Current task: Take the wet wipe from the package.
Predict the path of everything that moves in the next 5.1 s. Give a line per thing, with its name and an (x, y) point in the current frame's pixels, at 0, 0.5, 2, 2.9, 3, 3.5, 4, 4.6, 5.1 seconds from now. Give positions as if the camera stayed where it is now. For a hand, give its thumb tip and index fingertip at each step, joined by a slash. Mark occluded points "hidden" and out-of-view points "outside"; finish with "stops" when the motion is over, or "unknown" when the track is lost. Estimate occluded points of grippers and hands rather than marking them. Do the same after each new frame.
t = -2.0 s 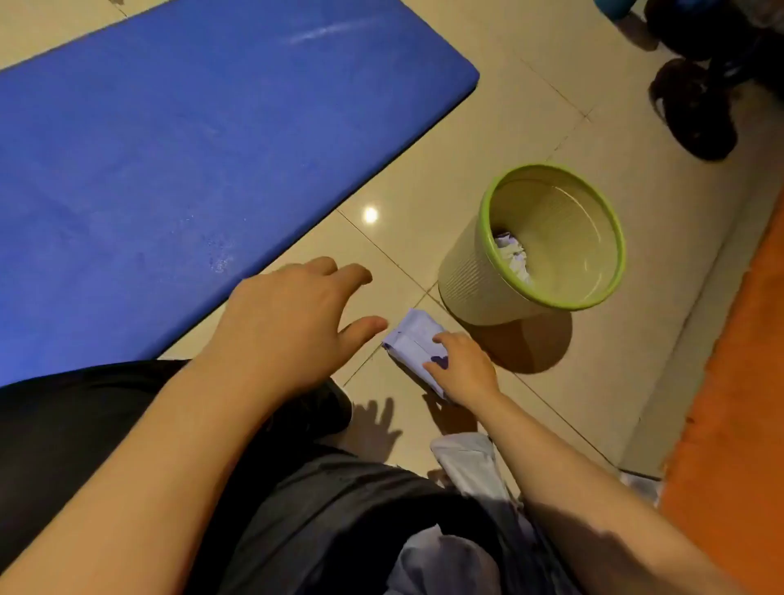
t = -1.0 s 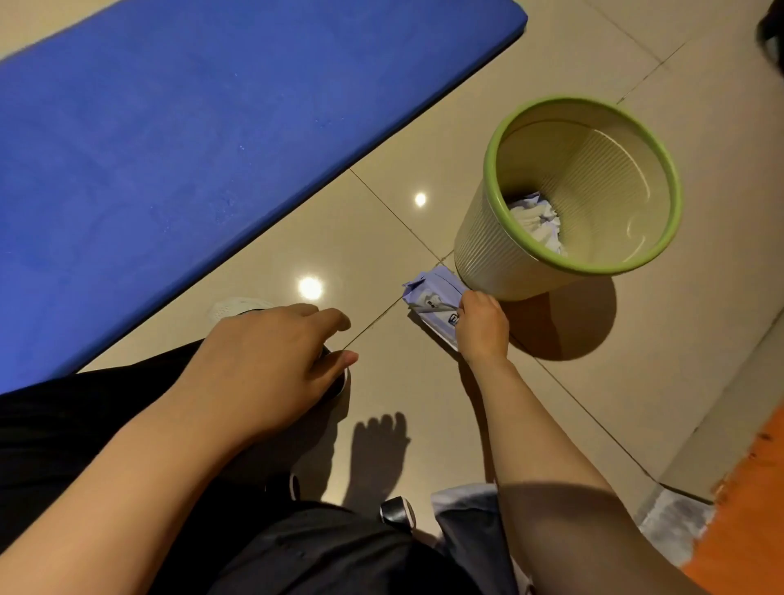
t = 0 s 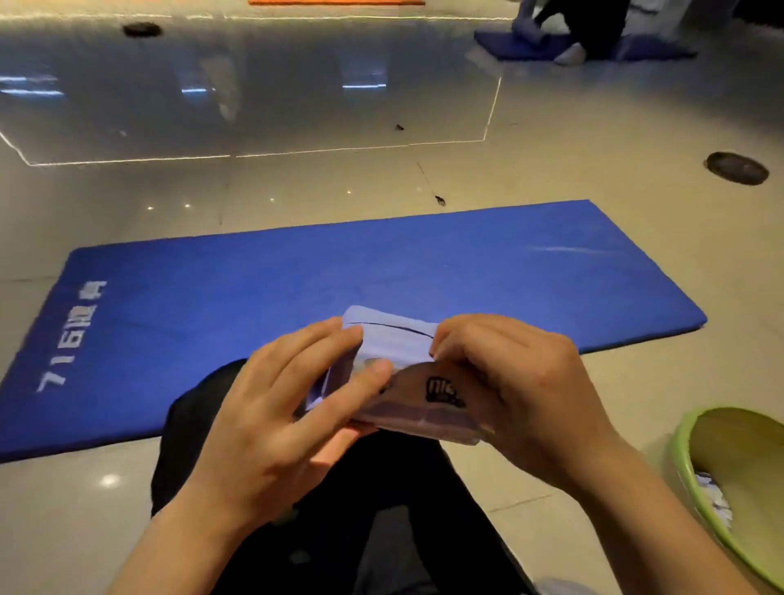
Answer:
purple wet wipe package: (404, 374) (267, 390) (264, 431) (266, 422) (263, 422) (260, 420) (255, 415) (260, 406) (250, 401)
left hand: (365, 398)/(378, 350) (232, 416)/(239, 363) (239, 455)/(206, 379) (302, 389)/(314, 380) (311, 395)/(307, 386) (307, 385)/(298, 383) (296, 378)/(302, 380) (298, 363)/(294, 370) (206, 370)/(220, 375)
right hand: (441, 364)/(450, 363) (304, 380)/(312, 346) (287, 340)/(287, 323) (337, 376)/(313, 350) (335, 376)/(307, 351) (328, 372)/(309, 345) (321, 366)/(297, 342) (322, 360)/(304, 334) (315, 359)/(294, 342)

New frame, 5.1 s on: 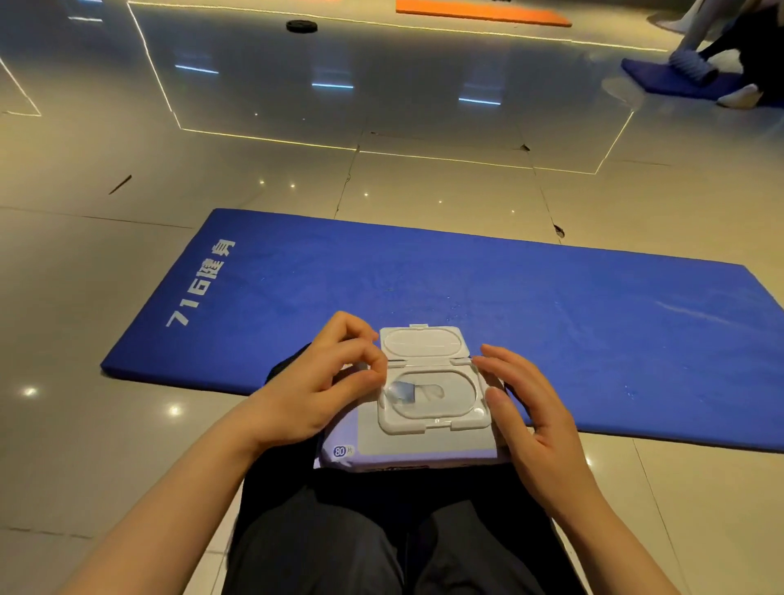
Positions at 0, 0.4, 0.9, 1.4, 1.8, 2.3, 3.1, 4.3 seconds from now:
purple wet wipe package: (416, 415) (408, 425) (408, 425) (411, 429) (426, 433) (440, 428) (429, 442) (448, 438)
white wet wipe: hidden hidden hidden (422, 407) (455, 366) (598, 367) (464, 380) (538, 391)
left hand: (385, 370)/(391, 377) (381, 384)/(386, 396) (382, 380)/(391, 384) (381, 383)/(390, 391) (383, 382)/(388, 396) (393, 384)/(407, 375) (401, 385)/(414, 381) (407, 378)/(414, 387)
right hand: (493, 391)/(467, 363) (457, 387)/(451, 391) (447, 397)/(452, 396) (422, 400)/(431, 400) (489, 313)/(483, 328) (614, 332)/(590, 318) (453, 406)/(438, 392) (507, 448)/(493, 395)

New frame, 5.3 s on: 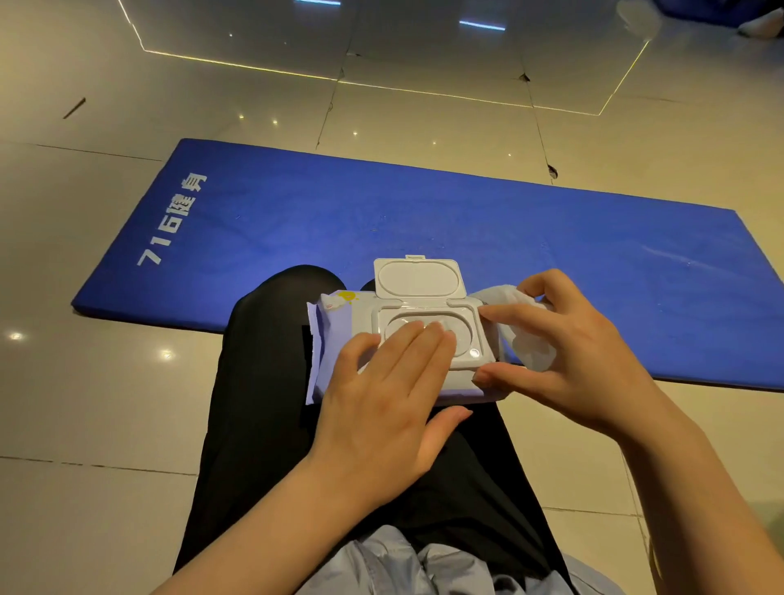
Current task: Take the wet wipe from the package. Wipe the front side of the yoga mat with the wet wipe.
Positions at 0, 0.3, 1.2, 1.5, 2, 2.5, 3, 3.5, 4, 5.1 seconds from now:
purple wet wipe package: (408, 346) (406, 349) (400, 351) (401, 352) (407, 323) (454, 320) (734, 507) (606, 578) outside outside
white wet wipe: (521, 325) (513, 328) (510, 330) (490, 321) (490, 289) (546, 293) outside outside (741, 544) outside
left hand: (458, 400)/(438, 339) (435, 400)/(439, 338) (409, 381)/(420, 341) (422, 415)/(423, 355) (402, 366)/(411, 322) (439, 335)/(450, 320) (716, 500)/(741, 479) (598, 518)/(650, 502) (760, 520)/(776, 445) outside
right hand: (480, 376)/(473, 311) (473, 379)/(469, 318) (466, 377)/(472, 307) (454, 406)/(468, 328) (457, 346)/(470, 298) (489, 374)/(500, 302) (760, 531)/(744, 498) (640, 580)/(634, 594) (751, 516)/(752, 496) outside

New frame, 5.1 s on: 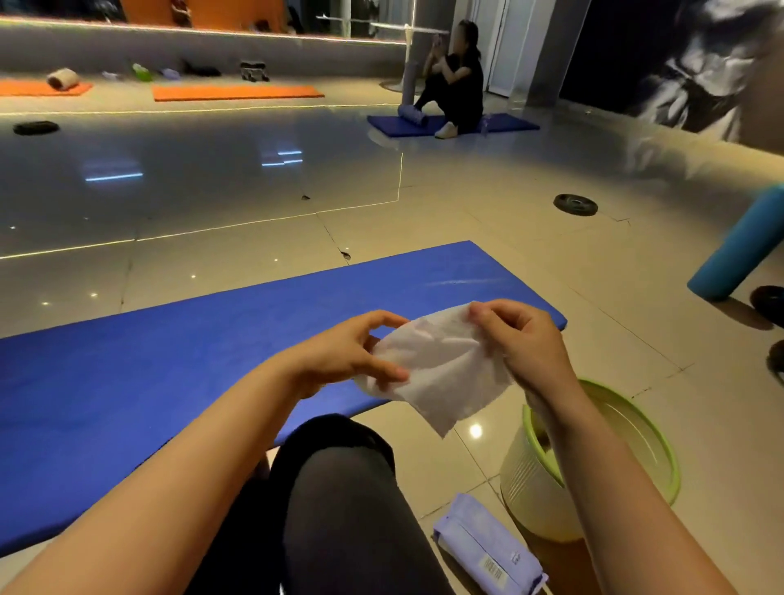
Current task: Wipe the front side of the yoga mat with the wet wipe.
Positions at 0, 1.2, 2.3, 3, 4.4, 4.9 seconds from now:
white wet wipe: (439, 364) (317, 276) (350, 323) (369, 373) (319, 361) (393, 368)
blue yoga mat with white lettering: (208, 374) (208, 374) (208, 374) (208, 374) (208, 374) (231, 362)
left hand: (411, 372)/(416, 328) (284, 294)/(287, 278) (273, 341)/(272, 338) (256, 426)/(246, 427) (254, 405)/(255, 402) (251, 458)/(274, 423)
right hand: (472, 305)/(464, 322) (356, 230)/(357, 247) (375, 303)/(357, 303) (375, 411)/(362, 395) (330, 346)/(328, 341) (386, 420)/(384, 393)

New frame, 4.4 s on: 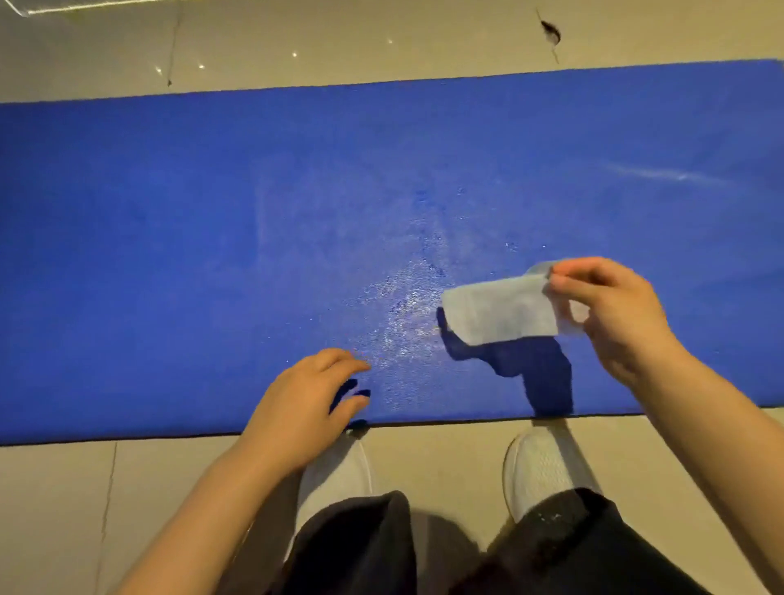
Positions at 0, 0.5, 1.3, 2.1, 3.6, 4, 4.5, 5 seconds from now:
white wet wipe: (508, 308) (636, 327) (460, 315) (526, 323) (360, 345) (442, 353) (439, 353) (469, 336)
blue yoga mat with white lettering: (318, 252) (331, 249) (247, 237) (136, 262) (110, 246) stops
left hand: (368, 395)/(369, 367) (353, 428)/(395, 384) (105, 407)/(123, 385) (199, 413)/(216, 376) (263, 370)/(266, 331) (355, 398)/(349, 352) (354, 372)/(331, 321) (342, 391)/(335, 330)
right hand: (546, 283)/(552, 275) (604, 438)/(606, 376) (411, 386)/(430, 360) (552, 372)/(567, 334) (387, 341)/(367, 336) (512, 347)/(505, 318) (424, 335)/(443, 323) (427, 309)/(477, 280)

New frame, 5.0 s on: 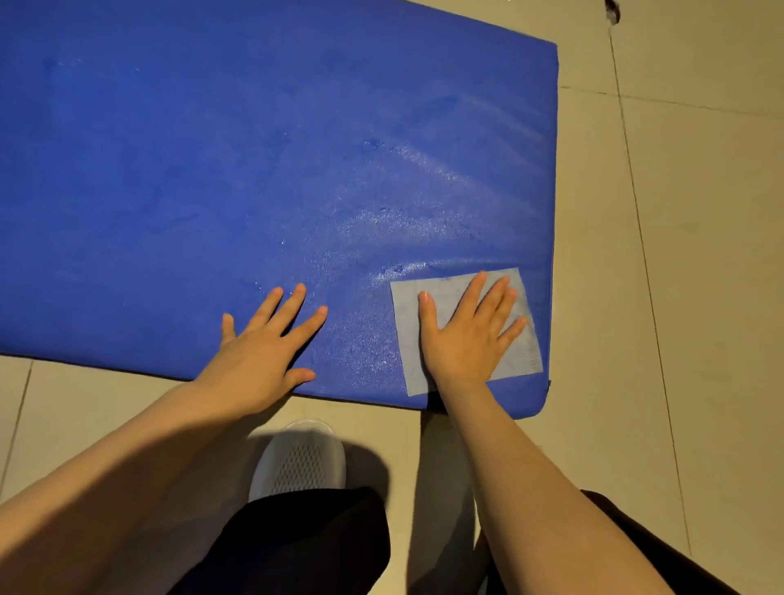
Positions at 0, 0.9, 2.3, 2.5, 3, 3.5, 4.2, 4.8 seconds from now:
white wet wipe: (466, 331) (411, 371) (430, 343) (428, 344) (435, 346) (440, 335) (478, 309) (448, 368)
left hand: (317, 371)/(320, 299) (315, 380)/(310, 325) (284, 369)/(287, 344) (298, 375)/(300, 327) (291, 400)/(298, 322) (283, 389)/(310, 323) (324, 342)/(307, 318) (307, 366)/(294, 323)
right hand: (429, 294)/(486, 272) (365, 391)/(374, 350) (394, 324)/(400, 291) (398, 332)/(420, 282) (464, 376)/(477, 350) (512, 314)/(501, 314) (440, 316)/(460, 290) (429, 396)/(447, 359)

